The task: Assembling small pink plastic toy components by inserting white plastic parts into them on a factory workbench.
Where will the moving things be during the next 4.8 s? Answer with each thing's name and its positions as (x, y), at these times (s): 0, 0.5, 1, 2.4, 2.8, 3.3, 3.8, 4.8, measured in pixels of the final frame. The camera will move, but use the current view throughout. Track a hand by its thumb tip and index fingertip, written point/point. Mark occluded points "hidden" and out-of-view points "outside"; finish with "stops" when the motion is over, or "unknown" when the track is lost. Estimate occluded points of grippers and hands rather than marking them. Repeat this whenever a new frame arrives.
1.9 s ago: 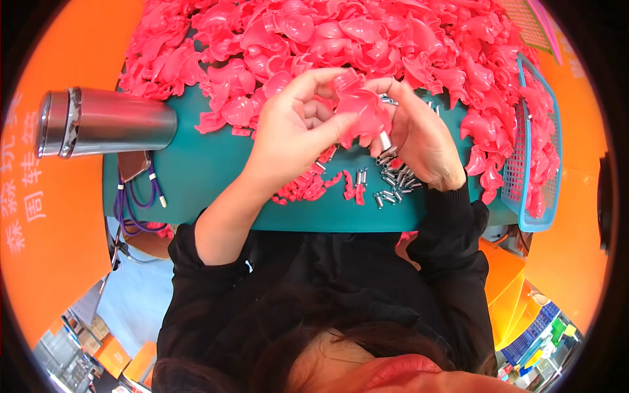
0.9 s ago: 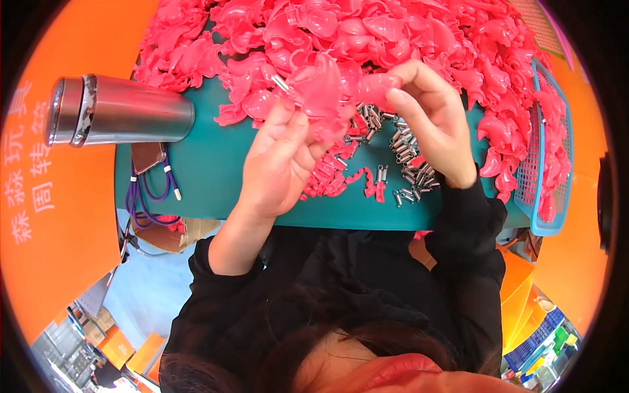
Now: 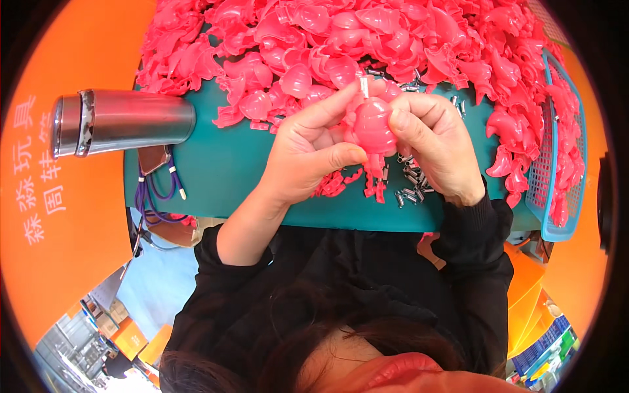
pink plastic toy shell half: (366, 126) (358, 115) (349, 100) (324, 87) (295, 83) (330, 89) (338, 90) (356, 108)
small rounded pink plastic piece: (374, 124) (356, 115) (326, 104) (299, 98) (272, 97) (301, 102) (314, 104) (356, 116)
left hand: (363, 153)/(355, 76) (365, 143)/(350, 82) (331, 109)/(338, 100) (300, 104)/(305, 74) (274, 115)/(274, 65) (311, 112)/(310, 72) (318, 112)/(322, 74) (373, 138)/(330, 67)
right hand: (391, 110)/(388, 133) (367, 118)/(368, 126) (427, 97)/(415, 70) (391, 106)/(400, 78) (418, 92)/(406, 67) (476, 94)/(482, 84) (439, 87)/(437, 70) (416, 120)/(409, 74)

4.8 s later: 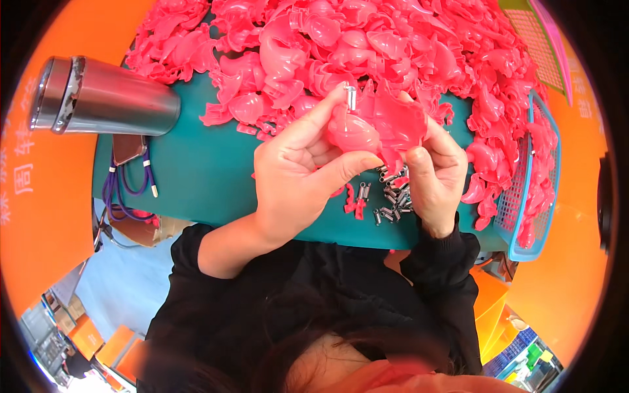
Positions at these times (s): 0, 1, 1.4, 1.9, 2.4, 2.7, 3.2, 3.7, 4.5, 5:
pink plastic toy shell half: (356, 126) (356, 134) (359, 140) (362, 133) (369, 134) (378, 174) (389, 167) (544, 157) hidden hidden
small rounded pink plastic piece: (354, 134) (360, 144) (362, 150) (363, 141) hidden hidden hidden hidden hidden hidden
pink plastic toy shell half: (401, 126) (391, 127) (387, 132) (382, 131) (381, 135) (389, 174) (399, 168) (547, 157) hidden hidden
curved pink plastic shell: hidden hidden hidden hidden hidden hidden hidden hidden (302, 106) (350, 149)
left hand: (369, 157)/(336, 81) (369, 169)/(341, 92) (374, 172)/(349, 101) (369, 158)/(350, 99) (358, 147)/(351, 112) (367, 201)/(380, 128) (378, 185)/(372, 114) (283, 96)/(271, 83) (302, 104)/(306, 74) (353, 134)/(367, 133)
right hand: (410, 145)/(408, 100) (389, 156)/(397, 105) (382, 160)/(390, 111) (373, 154)/(379, 109) (359, 159)/(382, 105) (378, 202)/(380, 139) (360, 214)/(401, 138) (536, 154)/(560, 152) (373, 138)/(376, 131) (372, 139)/(378, 125)

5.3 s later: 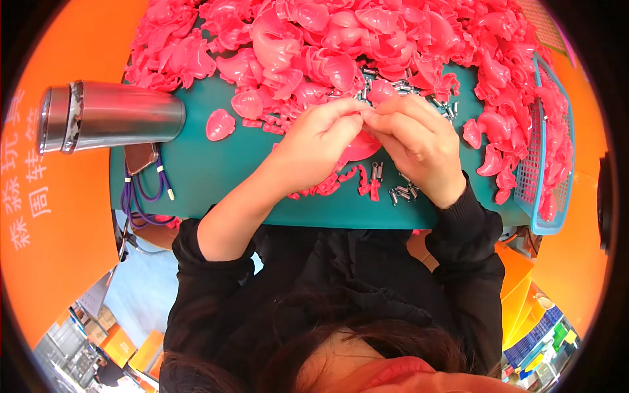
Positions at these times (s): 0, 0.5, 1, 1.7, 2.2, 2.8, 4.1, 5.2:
curved pink plastic shell: (360, 143) (370, 162) (379, 171) (322, 71) (322, 77) (351, 116) (284, 57) (320, 69)
small pink clip with metal spring: (363, 115) (369, 143) (380, 152) (289, 51) (291, 57) (338, 87) (247, 47) (298, 47)
left hand: (355, 117)/(373, 113) (357, 151)/(376, 102) (368, 157)/(394, 102) (301, 71)/(309, 42) (301, 73)/(315, 51) (342, 107)/(358, 92) (272, 66)/(277, 31) (320, 87)/(306, 43)
right hand: (377, 125)/(377, 113) (381, 144)/(386, 133) (387, 155)/(389, 141) (363, 124)/(355, 113) (370, 124)/(367, 115) (378, 104)/(377, 86) (365, 96)/(360, 78) (369, 84)/(378, 85)

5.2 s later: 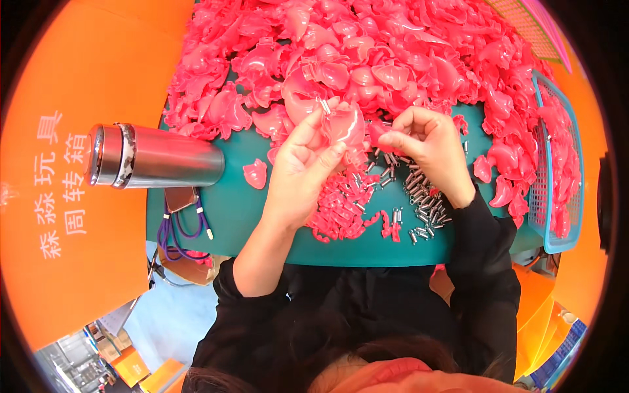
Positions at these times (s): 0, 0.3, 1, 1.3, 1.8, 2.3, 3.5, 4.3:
curved pink plastic shell: (344, 128) (338, 129) (376, 178) (377, 178) (379, 177) (382, 171) (366, 144) (361, 137)
small pink clip with metal spring: (324, 108) (322, 109) (375, 145) (372, 144) (373, 142) (376, 142) (343, 123) (339, 120)
small rounded pink plastic piece: (379, 134) (374, 138) (384, 177) (384, 176) (385, 175) (386, 170) (345, 144) (346, 144)
left hand: (345, 145)/(330, 103) (342, 147)/(317, 105) (370, 209)/(369, 128) (369, 209)/(371, 134) (373, 207)/(367, 131) (377, 199)/(374, 134) (347, 144)/(350, 138) (353, 155)/(346, 125)
right hand: (387, 137)/(395, 137) (391, 144)/(386, 132) (397, 161)/(385, 178) (394, 168)/(382, 179) (397, 164)/(387, 179) (395, 162)/(388, 172) (434, 128)/(427, 117) (430, 136)/(419, 101)

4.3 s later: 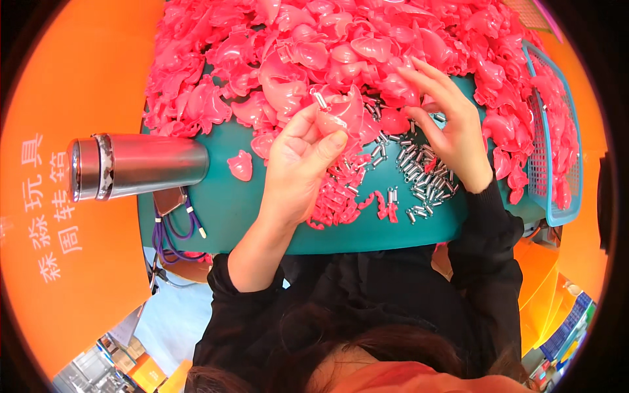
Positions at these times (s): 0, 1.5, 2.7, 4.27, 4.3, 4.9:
curved pink plastic shell: (346, 116) (359, 151) (354, 139) (357, 140) (357, 138) (359, 129)
small pink clip with metal spring: (320, 101) (351, 129) (348, 114) (347, 112) (347, 110) (350, 103)
small rounded pink plastic piece: (330, 125) (360, 158) (355, 146) (360, 146) (360, 144) (362, 135)
curved pink plastic shell: (399, 86) (376, 143) (369, 137) (369, 133) (369, 132) (370, 124)
left hand: (339, 136)/(329, 105) (371, 177)/(342, 121) (360, 155)/(338, 117) (370, 152)/(344, 111) (369, 151)/(344, 111) (369, 141)/(350, 109)
right hand: (419, 109)/(405, 73) (387, 159)/(369, 119) (382, 150)/(365, 112) (377, 153)/(367, 108) (374, 156)/(367, 106) (366, 163)/(372, 97)

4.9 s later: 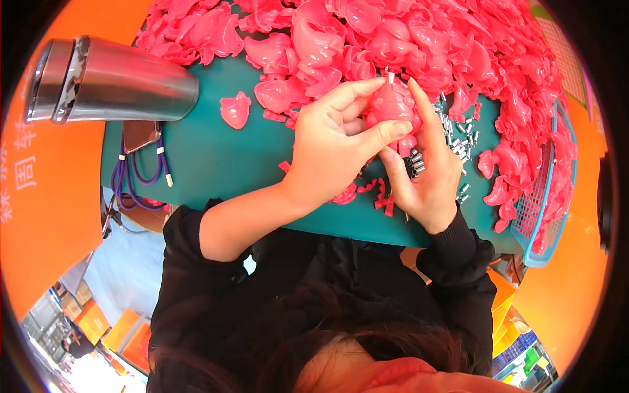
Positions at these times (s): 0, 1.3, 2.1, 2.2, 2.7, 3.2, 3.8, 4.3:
curved pink plastic shell: (391, 108) (402, 126) (423, 162) (423, 167) (571, 179) hidden hidden hidden
small pink clip with metal spring: (391, 79) (389, 97) (435, 147) (437, 151) hidden hidden hidden hidden
curved pink plastic shell: (405, 108) (418, 128) (431, 165) (430, 168) (575, 181) hidden hidden hidden
left hand: (402, 125)/(385, 84) (402, 149)/(402, 96) (408, 189)/(382, 163) (408, 194)/(385, 167) (272, 67)/(268, 57) (258, 10)/(232, 5) (267, 61)/(265, 45) (269, 108)/(259, 88)
right hand: (383, 147)/(420, 82) (400, 162)/(419, 97) (444, 159)/(421, 129) (447, 170)/(422, 132) (571, 165)/(580, 172) (567, 163)/(584, 158) (351, 187)/(333, 173) (355, 131)/(355, 123)

